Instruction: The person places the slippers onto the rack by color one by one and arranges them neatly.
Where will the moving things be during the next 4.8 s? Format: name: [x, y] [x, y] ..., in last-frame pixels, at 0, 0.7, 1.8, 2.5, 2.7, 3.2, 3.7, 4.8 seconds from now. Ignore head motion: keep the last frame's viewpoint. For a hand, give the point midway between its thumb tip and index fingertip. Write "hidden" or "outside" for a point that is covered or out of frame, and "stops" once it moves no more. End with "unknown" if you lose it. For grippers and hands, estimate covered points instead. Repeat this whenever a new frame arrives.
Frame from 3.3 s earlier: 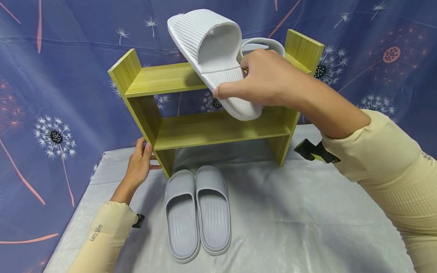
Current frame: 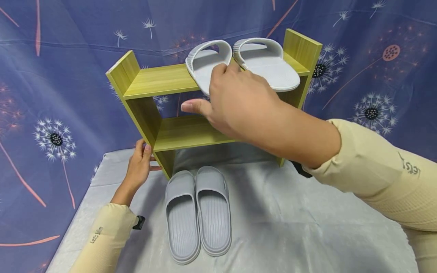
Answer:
right hand: [210, 91] [208, 154] [219, 189] [219, 210] [219, 216] [221, 228] [220, 232] [216, 231]

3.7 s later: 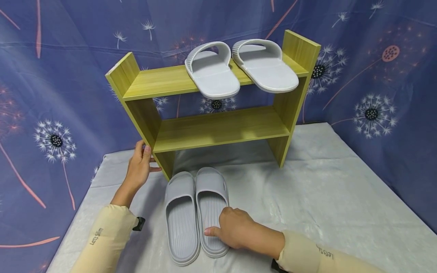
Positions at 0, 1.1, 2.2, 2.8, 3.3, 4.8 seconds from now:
gray slipper: [212, 212] [212, 212] [212, 212] [212, 212] [214, 210] [223, 201]
right hand: [220, 233] [216, 233] [217, 231] [215, 230] [222, 223] [244, 209]

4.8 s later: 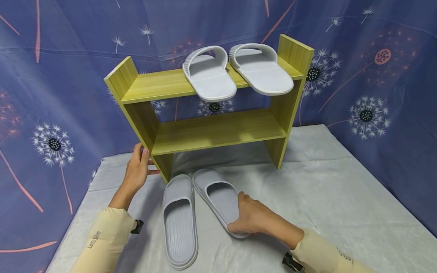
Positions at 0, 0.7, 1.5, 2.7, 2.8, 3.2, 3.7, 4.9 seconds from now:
gray slipper: [221, 202] [221, 203] [219, 202] [231, 170] [233, 165] [240, 153] [251, 140] [260, 128]
right hand: [242, 211] [242, 210] [243, 212] [251, 187] [253, 182] [261, 169] [266, 158] [273, 144]

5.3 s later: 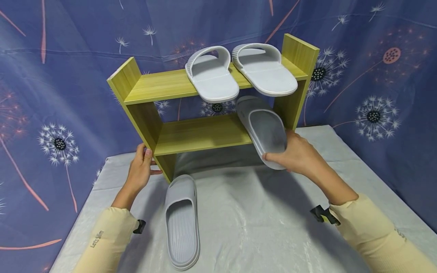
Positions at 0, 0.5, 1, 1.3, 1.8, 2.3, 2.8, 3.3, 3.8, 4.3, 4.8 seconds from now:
right hand: [277, 145] [275, 145] [272, 138] [276, 134] [282, 129] [271, 135] [256, 153] [240, 174] [229, 187] [220, 201] [213, 214]

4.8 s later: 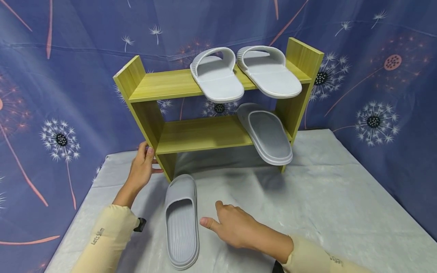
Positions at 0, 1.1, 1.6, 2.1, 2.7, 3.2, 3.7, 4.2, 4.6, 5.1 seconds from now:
right hand: [214, 214] [199, 236] [193, 239] [186, 246] [178, 254] [179, 249] [182, 246] [175, 250] [177, 254] [177, 246]

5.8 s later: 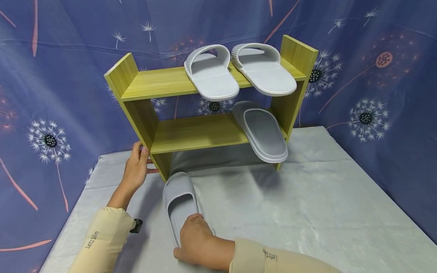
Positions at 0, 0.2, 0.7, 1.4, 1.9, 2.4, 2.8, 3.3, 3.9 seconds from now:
gray slipper: [184, 215] [187, 212] [190, 208] [198, 201] [202, 200] [202, 196] [202, 193] [203, 178] [211, 150]
right hand: [188, 235] [194, 231] [203, 223] [212, 217] [218, 219] [225, 220] [229, 217] [227, 201] [229, 166]

